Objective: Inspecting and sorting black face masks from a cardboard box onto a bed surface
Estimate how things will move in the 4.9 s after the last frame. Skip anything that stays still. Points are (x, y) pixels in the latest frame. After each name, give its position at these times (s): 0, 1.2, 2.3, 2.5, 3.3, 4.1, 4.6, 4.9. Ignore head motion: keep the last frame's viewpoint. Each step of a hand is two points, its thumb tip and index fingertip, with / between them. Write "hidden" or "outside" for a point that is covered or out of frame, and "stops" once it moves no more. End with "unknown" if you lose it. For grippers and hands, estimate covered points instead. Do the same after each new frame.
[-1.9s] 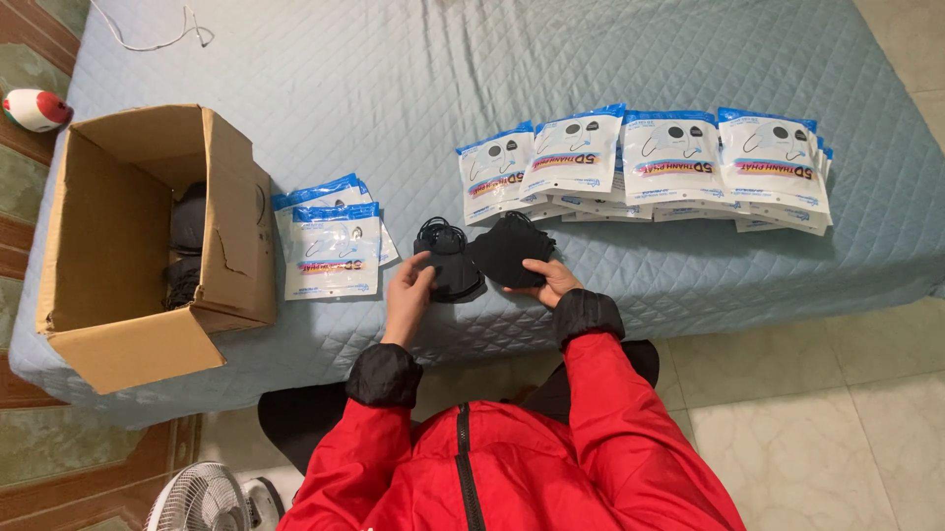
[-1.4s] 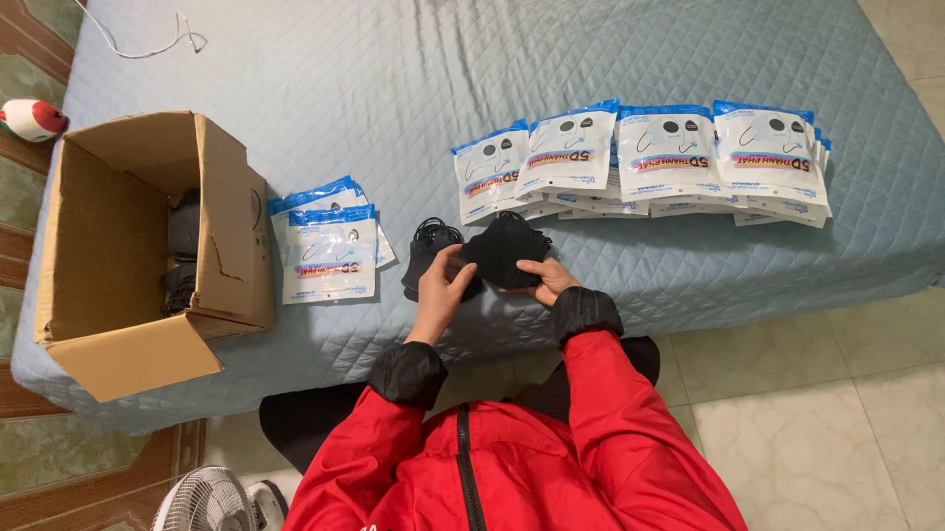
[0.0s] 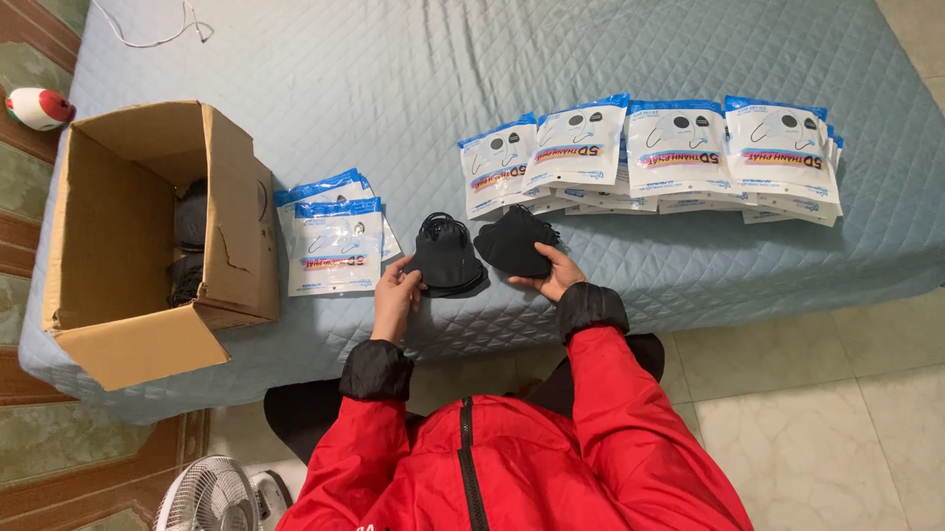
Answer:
black face mask: hidden (506, 249) (445, 255) (446, 255) (434, 254) (434, 254) hidden hidden
black face mask: hidden hidden hidden hidden hidden (503, 249) (440, 244) (441, 256)
left hand: (417, 273)/(412, 257) (481, 263)/(477, 253) (418, 275)/(413, 261) (419, 276)/(413, 261) (483, 266)/(468, 229) (478, 259)/(477, 251) (416, 261)/(409, 251) (417, 276)/(409, 258)
right hand: (535, 242)/(520, 241) (519, 260)/(510, 246) (553, 224)/(520, 237) (555, 224)/(520, 236) (547, 226)/(516, 237) (538, 230)/(508, 241) stops

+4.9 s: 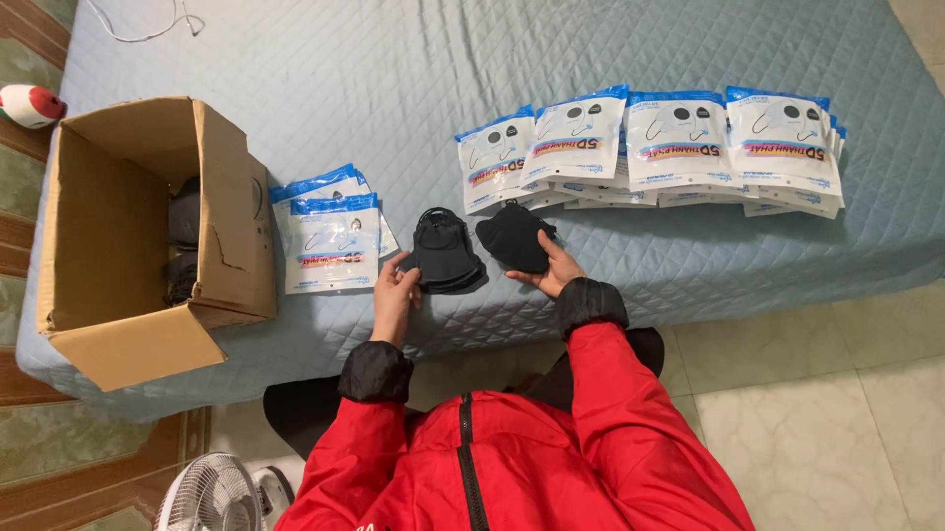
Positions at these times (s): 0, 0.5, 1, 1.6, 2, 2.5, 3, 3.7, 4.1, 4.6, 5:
stack of black face masks: (514, 240) (512, 240) (512, 243) (514, 244) (514, 241) (514, 241) (514, 242) (507, 242) (488, 257) (491, 260) (499, 252)
black face mask: hidden hidden hidden (501, 242) (424, 228) (433, 258) (434, 261) (416, 266) stops
left hand: (415, 272)/(406, 254) (419, 264)/(410, 250) (486, 254)/(471, 219) (474, 254)/(473, 248) (405, 248)/(401, 240) (411, 272)/(406, 255) (416, 274)/(412, 259) (450, 298)/(423, 245) (454, 291)/(428, 243) stops
right hand: (537, 228)/(517, 234) (523, 247)/(513, 240) (519, 253)/(513, 235) (523, 243)/(511, 236) (526, 244)/(517, 239) (526, 245)/(519, 242) (526, 246)/(519, 243) (519, 247)/(511, 243) (495, 265)/(487, 259) (499, 268)/(492, 260) (508, 260)/(500, 254)

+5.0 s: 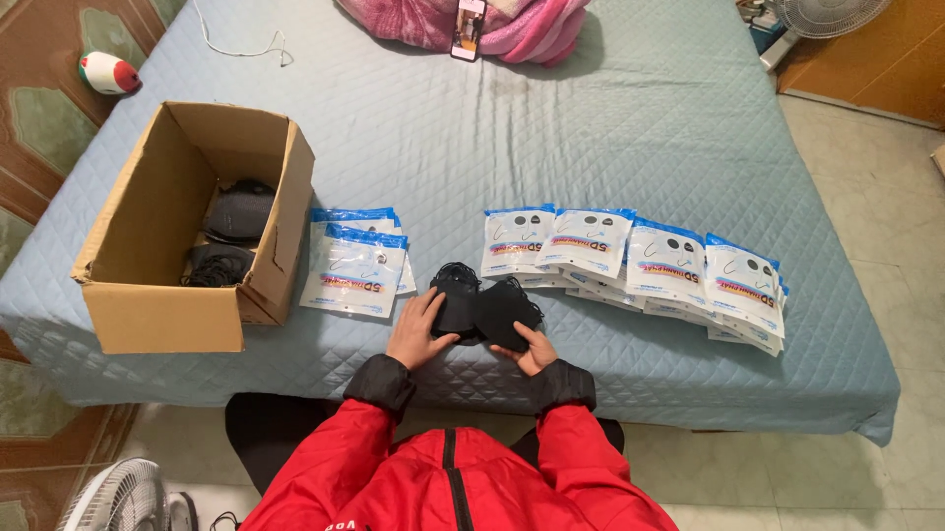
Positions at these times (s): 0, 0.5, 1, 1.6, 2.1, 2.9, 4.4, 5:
black face mask: hidden hidden (495, 313) (452, 295) (450, 301) (438, 294) hidden hidden
left hand: (457, 335)/(445, 291) (466, 312)/(458, 284) (467, 315)/(467, 304) (426, 300)/(425, 292) (428, 310)/(427, 297) (477, 312)/(474, 286) (421, 308)/(422, 294) (423, 308)/(422, 296)
right hand: (511, 321)/(505, 315) (505, 326)/(500, 317) (503, 326)/(501, 310) (526, 307)/(513, 307) stops

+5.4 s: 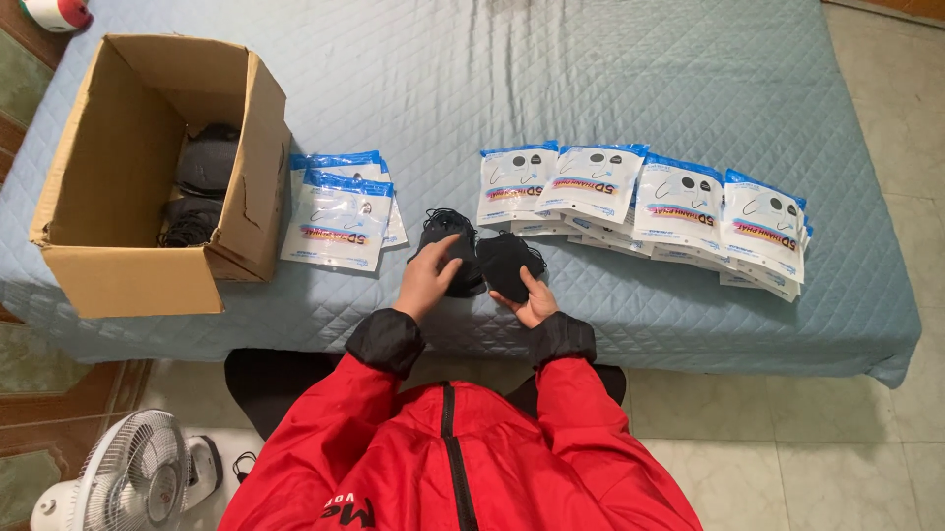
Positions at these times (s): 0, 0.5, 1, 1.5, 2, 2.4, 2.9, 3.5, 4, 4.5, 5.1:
black face mask: hidden hidden (502, 263) (467, 244) (445, 252) (446, 252) (436, 244) (436, 244) (436, 244) (436, 244) hidden
black face mask: hidden hidden hidden hidden hidden hidden hidden hidden (502, 264) (491, 262) (441, 249)
left hand: (459, 259)/(458, 235) (480, 268)/(478, 238) (479, 267)/(481, 256) (437, 246)/(438, 235) (416, 262)/(415, 246) (419, 265)/(410, 248) (471, 263)/(470, 234) (483, 266)/(487, 238) (483, 267)/(481, 252) (461, 263)/(462, 256) (413, 264)/(412, 247)

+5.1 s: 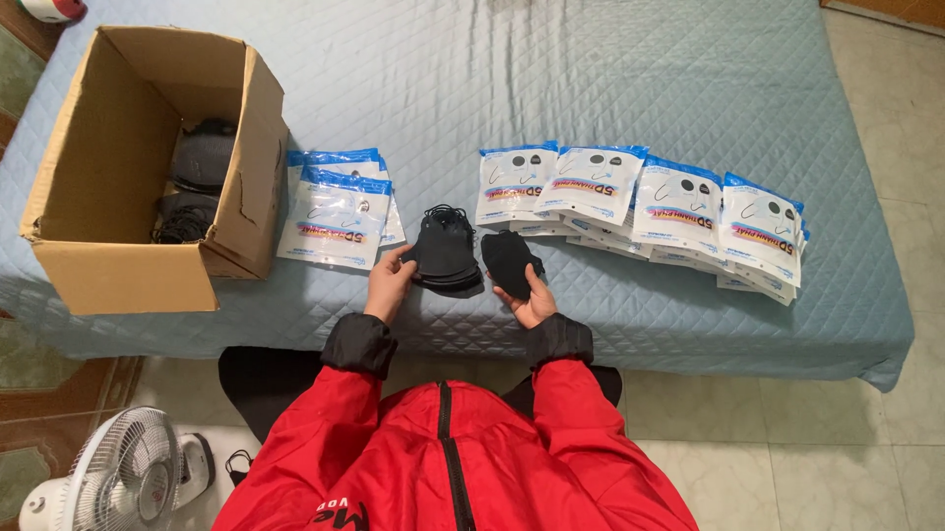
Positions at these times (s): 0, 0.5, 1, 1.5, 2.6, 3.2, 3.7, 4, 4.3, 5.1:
black face mask: hidden hidden hidden hidden (497, 265) (445, 250) (438, 245) stops
left hand: (412, 263)/(411, 246) (414, 264)/(414, 248) (440, 257)/(444, 240) (479, 267)/(477, 242) (466, 266)/(471, 258) (415, 258)/(415, 244) (413, 256)/(409, 241) (448, 258)/(448, 241) (478, 271)/(475, 238) (483, 273)/(477, 249)

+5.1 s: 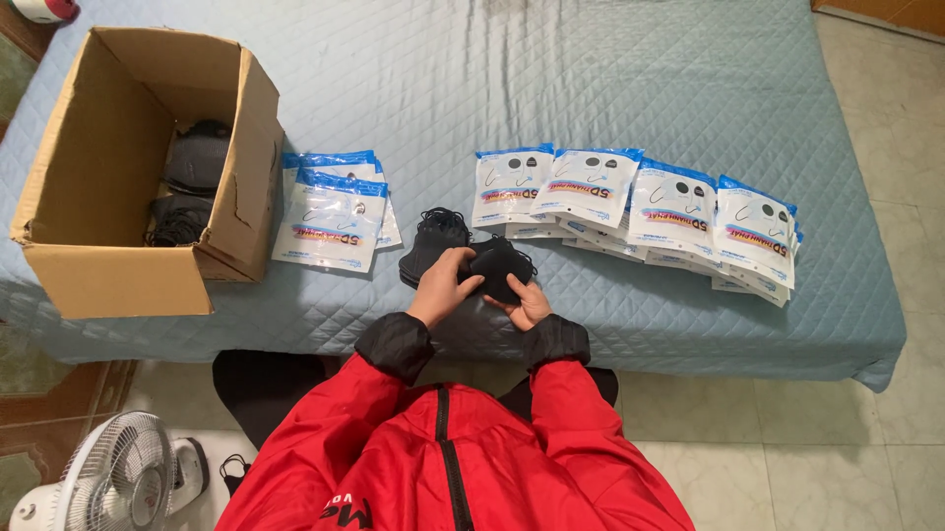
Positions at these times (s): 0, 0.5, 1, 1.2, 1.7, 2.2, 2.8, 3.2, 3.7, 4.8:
black face mask: (496, 264) (496, 266) (463, 246) (442, 246) (435, 246) (435, 246) (435, 246) (435, 246) (435, 246) hidden
black face mask: hidden hidden hidden hidden hidden hidden hidden hidden (495, 265) (439, 247)
left hand: (480, 276)/(474, 252) (474, 273)/(474, 247) (429, 248)/(431, 235) (412, 256)/(411, 241) (414, 256)/(411, 242) (472, 271)/(468, 236) (475, 270)/(471, 239) (477, 275)/(475, 245) (477, 279)/(475, 253) (413, 265)/(411, 241)

